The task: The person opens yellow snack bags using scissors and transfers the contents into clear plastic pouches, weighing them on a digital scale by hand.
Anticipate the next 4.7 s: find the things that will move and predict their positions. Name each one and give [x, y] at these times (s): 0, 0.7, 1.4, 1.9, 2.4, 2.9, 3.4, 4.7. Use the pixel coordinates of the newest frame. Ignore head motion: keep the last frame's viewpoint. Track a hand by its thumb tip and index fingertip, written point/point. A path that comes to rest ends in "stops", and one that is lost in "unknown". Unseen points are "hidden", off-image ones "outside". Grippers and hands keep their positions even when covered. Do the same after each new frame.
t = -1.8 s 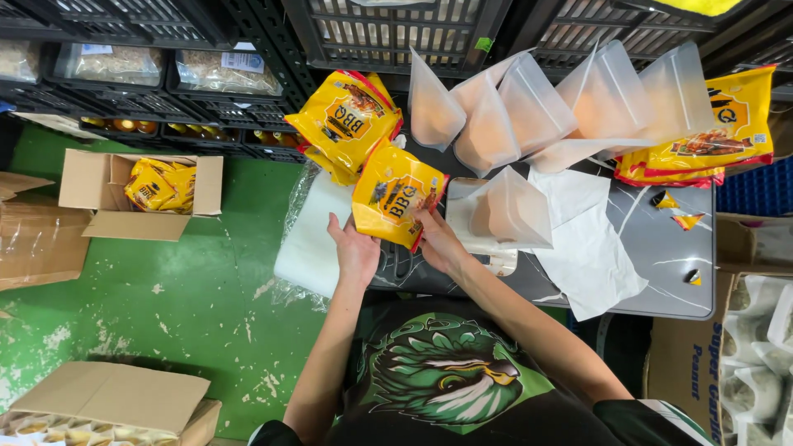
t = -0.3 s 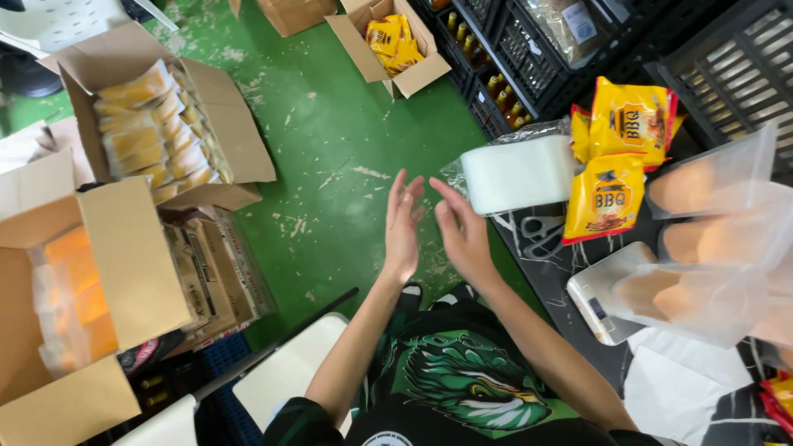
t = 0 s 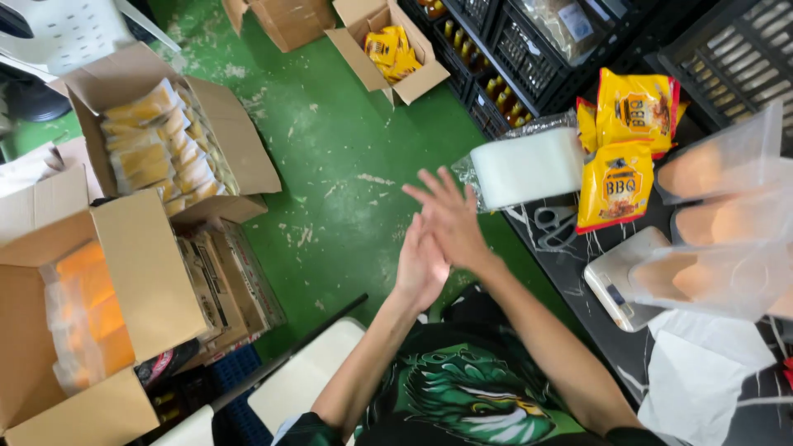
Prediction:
white paper towel: [689, 396] [689, 396] [689, 396] [689, 396] [742, 395] outside [792, 265] [737, 245]
clear pouch with orange powder: [696, 279] [696, 279] [696, 279] [696, 279] [696, 279] [696, 279] [708, 278] [679, 256]
left hand: [427, 217]/[439, 194] [605, 282]/[609, 266] [691, 229]/[703, 210] [688, 330]/[680, 339] [733, 396]/[731, 367] [750, 416]/outside [733, 323]/[783, 238] [722, 247]/[729, 244]
right hand: [426, 207]/[412, 178] [716, 309]/[684, 310] outside [675, 391]/[710, 382] [757, 415]/[752, 410] [769, 389]/outside outside [731, 253]/[728, 261]

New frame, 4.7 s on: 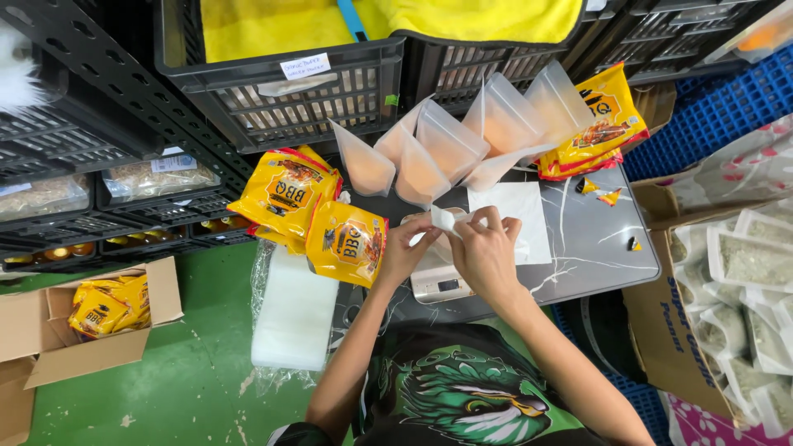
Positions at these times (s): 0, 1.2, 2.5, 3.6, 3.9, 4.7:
white paper towel: [445, 222] [490, 253] [434, 263] [523, 218] [520, 220] [517, 225]
clear pouch with orange powder: [439, 244] [446, 241] [446, 272] [468, 256] stops
left hand: [443, 231]/[442, 224] [452, 209]/[449, 208] [431, 267]/[441, 265] [368, 253]/[365, 202] [290, 268]/[322, 190] [456, 260]/[447, 237]
right hand: [451, 233]/[456, 235] [497, 266]/[483, 273] [448, 259]/[454, 258] [519, 216]/[530, 201] [515, 222]/[519, 204] [507, 257]/[499, 224]

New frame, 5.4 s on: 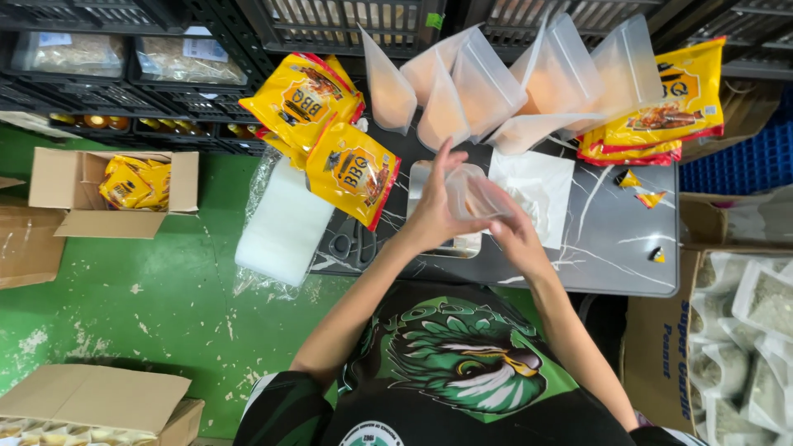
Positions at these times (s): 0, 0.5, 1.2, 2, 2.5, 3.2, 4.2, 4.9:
clear pouch with orange powder: [477, 197] [460, 195] [459, 198] [455, 222] [476, 237] [586, 288] [601, 163] [601, 163]
left hand: [492, 227]/[447, 141] [431, 198]/[419, 149] [445, 179]/[445, 171] [453, 206]/[447, 207] [486, 228]/[483, 227] [547, 269]/[546, 273] [363, 251]/[357, 244] [281, 249]/[235, 240]
right hand: [491, 216]/[489, 177] [492, 223]/[500, 179] [493, 196]/[497, 191] [464, 207]/[464, 206] [486, 225]/[487, 227] [648, 285]/[645, 293] [677, 190]/[708, 156] [341, 212]/[325, 197]

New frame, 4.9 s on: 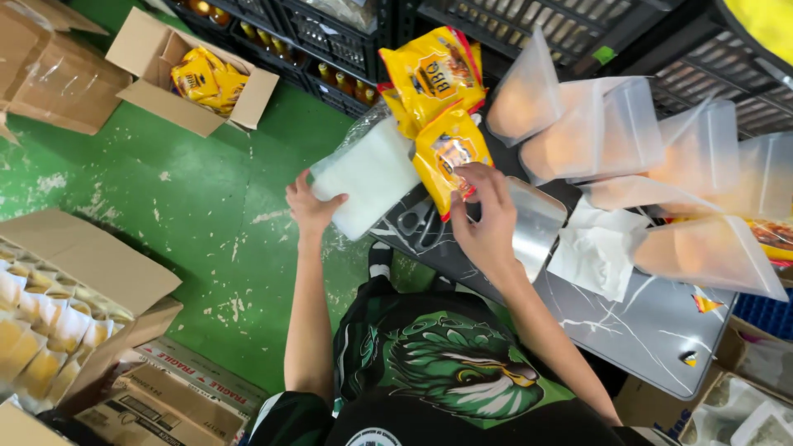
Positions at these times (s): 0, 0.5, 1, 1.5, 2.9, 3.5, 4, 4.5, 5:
empty clear zip pouch: [365, 177] [341, 188] [346, 186] [318, 228] [291, 283] [287, 293] stops
left hand: [345, 201]/[309, 174] [337, 204]/[330, 188] [303, 214]/[311, 209] [300, 272]/[297, 271] [345, 278]/[345, 286] [339, 277]/[336, 286] stops
right hand: [462, 192]/[460, 173] [336, 233]/[337, 158] [397, 174]/[369, 151] [343, 193]/[334, 130] [344, 276]/[331, 281] [342, 270]/[328, 274] [343, 269]/[328, 271] stops

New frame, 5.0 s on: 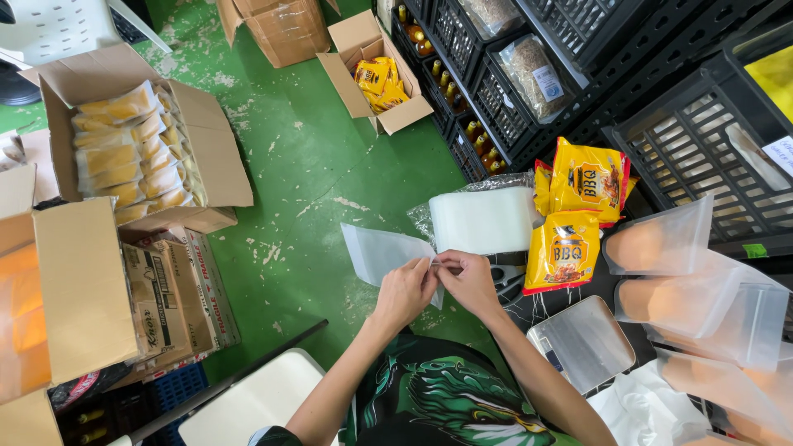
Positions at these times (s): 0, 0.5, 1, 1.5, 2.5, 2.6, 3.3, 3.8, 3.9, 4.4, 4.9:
empty clear zip pouch: [388, 256] [387, 257] [385, 262] [388, 261] [383, 244] [376, 261] [403, 225] [399, 222] [400, 221] [400, 226] [402, 227]
left hand: [432, 275]/[423, 279] [429, 274]/[422, 279] [433, 273]/[425, 279] [429, 273]/[424, 279] [422, 269]/[415, 264] [421, 268]/[415, 261] [367, 218]/[353, 208] [353, 214]/[342, 202] [352, 212]/[341, 201] [350, 214]/[344, 208] [355, 219]/[351, 212]
right hand: [440, 269]/[428, 263] [438, 268]/[427, 261] [439, 268]/[430, 265] [438, 266]/[428, 263] [432, 263]/[427, 261] [433, 258]/[430, 260] [428, 244]/[434, 220] [421, 246]/[434, 219] [421, 246]/[435, 220] [421, 248]/[434, 226] [424, 251]/[438, 228]

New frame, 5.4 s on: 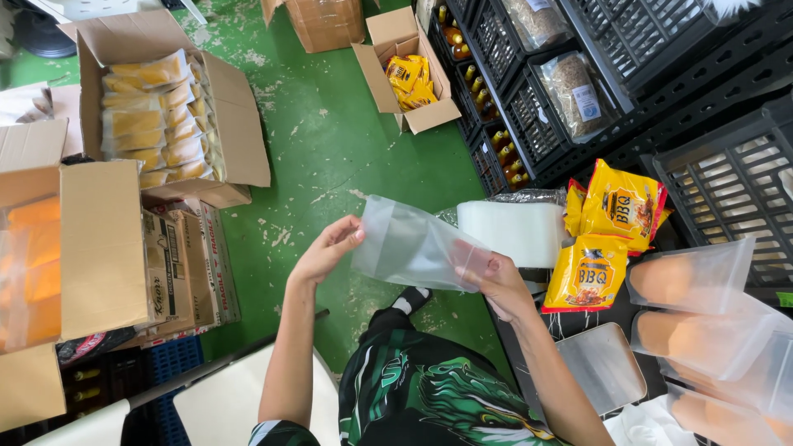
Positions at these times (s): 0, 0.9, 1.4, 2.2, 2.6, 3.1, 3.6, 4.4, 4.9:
empty clear zip pouch: [419, 247] [420, 249] [422, 251] [432, 244] [441, 230] [466, 218] [472, 213] [491, 225] [565, 246]
left hand: [370, 236]/[367, 234] [368, 238]/[369, 238] [373, 239]/[371, 241] [377, 235]/[382, 228] [375, 210]/[378, 211] [391, 207]/[396, 211] [415, 206]/[414, 187] [447, 198]/[444, 187] [541, 262]/[571, 216]
right hand: [454, 272]/[459, 248] [448, 270]/[453, 249] [449, 271]/[453, 250] [462, 264]/[465, 244] [476, 255]/[480, 235] [501, 246]/[506, 227] [498, 241]/[505, 226] [523, 259]/[528, 244] [589, 262]/[592, 249]

